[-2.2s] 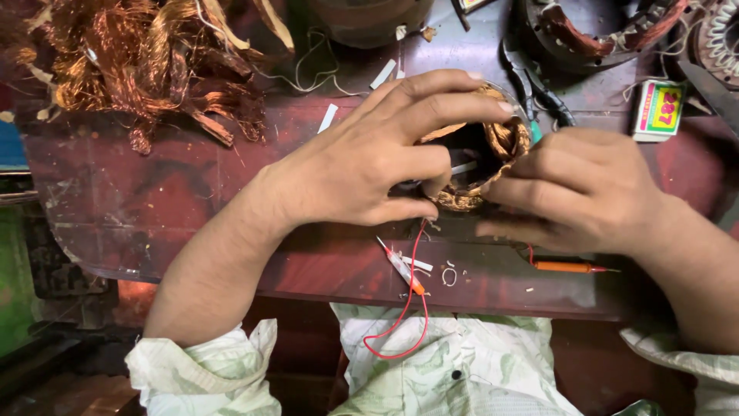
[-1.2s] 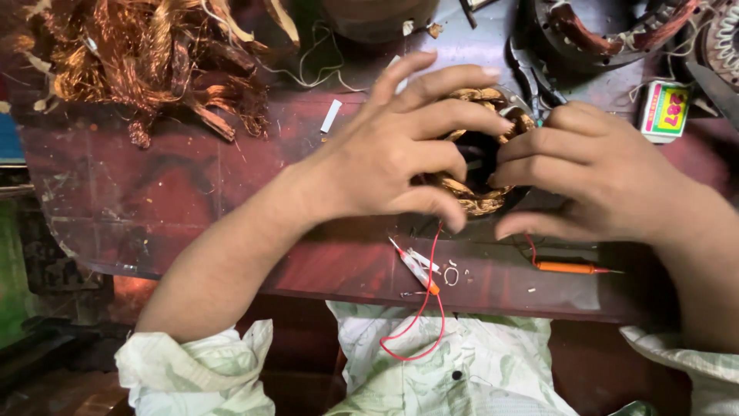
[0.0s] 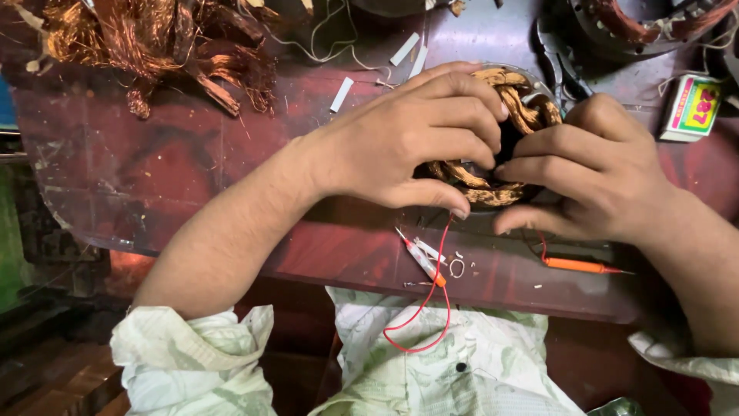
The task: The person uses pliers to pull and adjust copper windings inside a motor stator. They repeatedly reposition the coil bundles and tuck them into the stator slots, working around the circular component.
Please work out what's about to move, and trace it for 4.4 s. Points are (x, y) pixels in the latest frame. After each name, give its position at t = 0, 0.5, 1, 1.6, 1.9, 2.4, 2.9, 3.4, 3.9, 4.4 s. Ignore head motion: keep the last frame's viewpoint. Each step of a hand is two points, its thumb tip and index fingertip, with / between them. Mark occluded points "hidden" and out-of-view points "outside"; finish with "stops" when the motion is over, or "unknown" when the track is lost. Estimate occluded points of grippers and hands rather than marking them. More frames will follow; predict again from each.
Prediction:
left hand: (459, 220)/(473, 172) (464, 199)/(461, 179) (463, 208)/(478, 171) (462, 200)/(452, 196) (459, 190)/(451, 194) (473, 204)/(475, 192) (466, 183)/(468, 176) (457, 201)/(471, 181) (476, 200)/(492, 182) (457, 197)/(448, 199)
right hand: (494, 226)/(509, 170) (496, 227)/(515, 176) (501, 224)/(532, 175) (503, 225)/(541, 186) (505, 226)/(544, 187) (506, 228)/(546, 180) (504, 227)/(540, 179) (508, 226)/(540, 181) (506, 224)/(537, 179) (509, 225)/(544, 185)

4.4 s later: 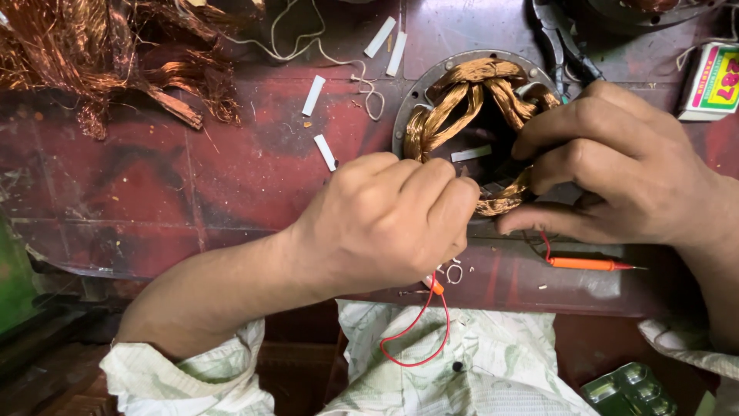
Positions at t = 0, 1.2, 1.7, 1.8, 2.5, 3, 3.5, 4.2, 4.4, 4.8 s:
left hand: (448, 204)/(435, 209) (440, 206)/(437, 195) (452, 208)/(504, 167) (445, 212)/(500, 167) (463, 198)/(501, 161) (478, 217)/(525, 176) (479, 184)/(484, 178) (497, 222)/(493, 205) (489, 226)/(508, 204) (491, 220)/(502, 206)
right hand: (510, 226)/(548, 183) (513, 229)/(552, 184) (511, 226)/(551, 182) (511, 225)/(551, 183) (515, 231)/(548, 180) (531, 207)/(551, 174) (530, 188)/(546, 168) (528, 216)/(553, 175) stops

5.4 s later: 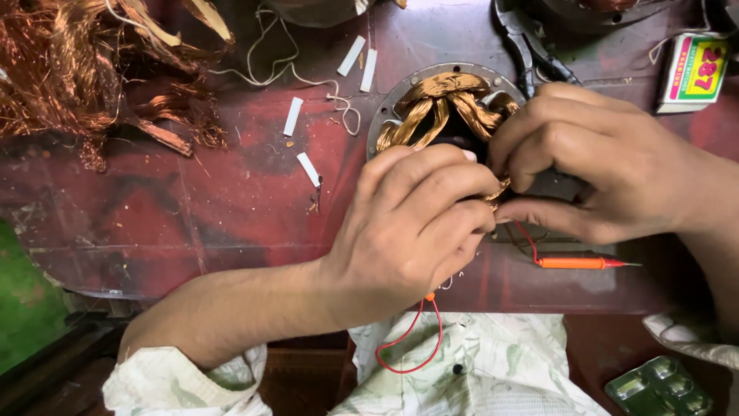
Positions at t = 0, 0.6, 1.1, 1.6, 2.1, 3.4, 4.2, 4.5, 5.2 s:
left hand: (479, 227)/(485, 212) (479, 223)/(484, 204) (470, 239)/(468, 211) (474, 239)/(483, 215) (460, 236)/(442, 201) (448, 217)/(447, 194) (449, 249)/(450, 194) (458, 246)/(466, 179) (461, 229)/(466, 190)
right hand: (507, 221)/(525, 181) (510, 224)/(528, 182) (510, 221)/(525, 181) (510, 219)/(527, 179) (473, 232)/(479, 179) (476, 234)/(489, 181) (566, 146)/(544, 94) (545, 121)/(548, 83) (505, 191)/(526, 164)

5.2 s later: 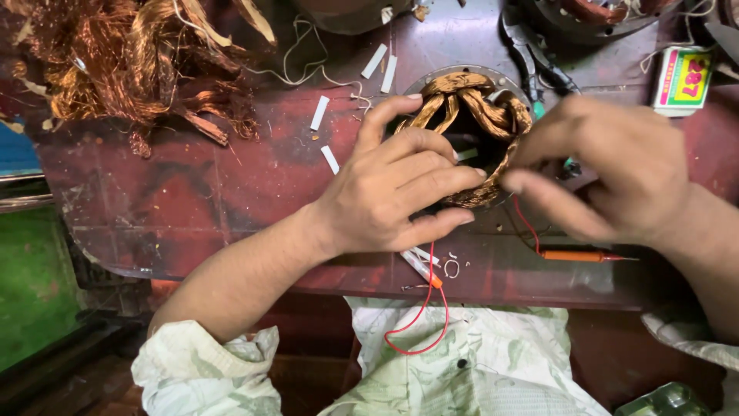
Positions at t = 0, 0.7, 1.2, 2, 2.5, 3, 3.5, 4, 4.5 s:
motor stator with golden copper windings: (460, 139) (472, 136) (469, 139) (500, 124) (508, 130) (507, 138) (503, 135) (479, 147) (457, 156)
left hand: (470, 216)/(475, 177) (382, 84)/(392, 59) (402, 105)/(399, 97) (410, 137)/(422, 75) (417, 148)/(433, 85) (414, 142)/(432, 100) (409, 136)/(429, 92) (415, 142)/(431, 74) (439, 217)/(433, 78)
right hand: (509, 182)/(527, 155) (622, 50)/(642, 40) (550, 162)/(531, 84) (588, 170)/(574, 40) (605, 178)/(583, 46) (616, 179)/(575, 48) (604, 179)/(574, 43) (524, 228)/(537, 118) (478, 235)/(502, 175)

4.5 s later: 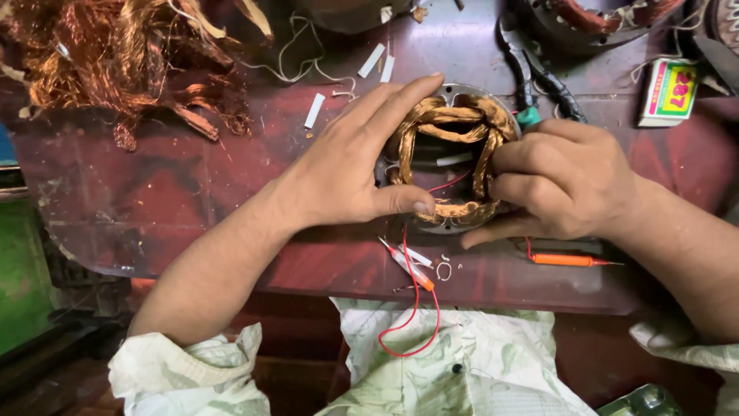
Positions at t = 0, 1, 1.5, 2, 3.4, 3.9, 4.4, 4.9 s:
motor stator with golden copper windings: (451, 157) (438, 148) (437, 147) (437, 142) (443, 145) (438, 147) (436, 146) (447, 144)
left hand: (432, 218)/(427, 80) (385, 175)/(400, 88) (406, 165)/(402, 93) (401, 162)/(398, 81) (409, 235)/(417, 197) (425, 247)/(418, 179) (461, 203)/(449, 69) (462, 203)/(438, 75)
right hand: (470, 236)/(495, 177) (504, 203)/(499, 146) (505, 208)/(504, 146) (502, 207)/(503, 140) (471, 200)/(470, 165) (486, 197)/(472, 154) (517, 122)/(510, 63) (539, 110)/(517, 77)

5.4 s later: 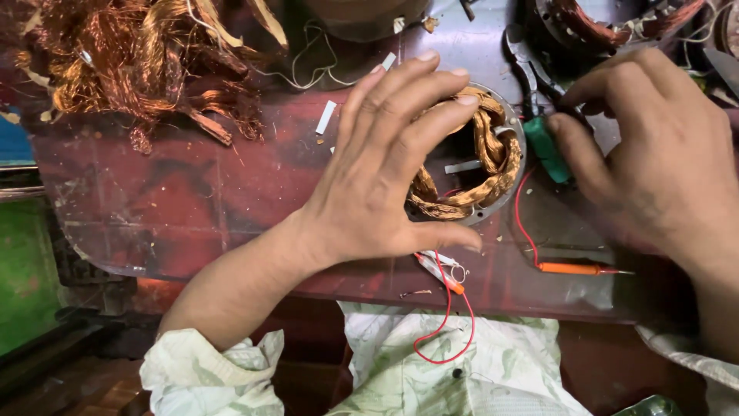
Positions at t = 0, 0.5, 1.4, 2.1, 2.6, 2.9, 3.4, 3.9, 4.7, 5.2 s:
motor stator with golden copper windings: (455, 153) (452, 153) (454, 155) (442, 99) (442, 109) (443, 112) (458, 123) (445, 114) (464, 147) (463, 160)
left hand: (478, 246)/(462, 106) (463, 259)/(466, 99) (427, 257)/(458, 93) (327, 96)/(416, 71) (308, 85)/(467, 74) (329, 96)/(432, 73) (390, 178)/(429, 100) (349, 116)/(423, 93) (440, 228)/(421, 171) (430, 234)/(432, 176)
right hand: (558, 119)/(579, 97) (515, 182)/(532, 140) (537, 140)/(534, 115) (516, 175)/(546, 68) (549, 167)/(547, 87) (552, 157)/(553, 91) (572, 137)/(562, 92) (544, 150)/(551, 87) (579, 92)/(560, 99) (550, 120)/(554, 103)

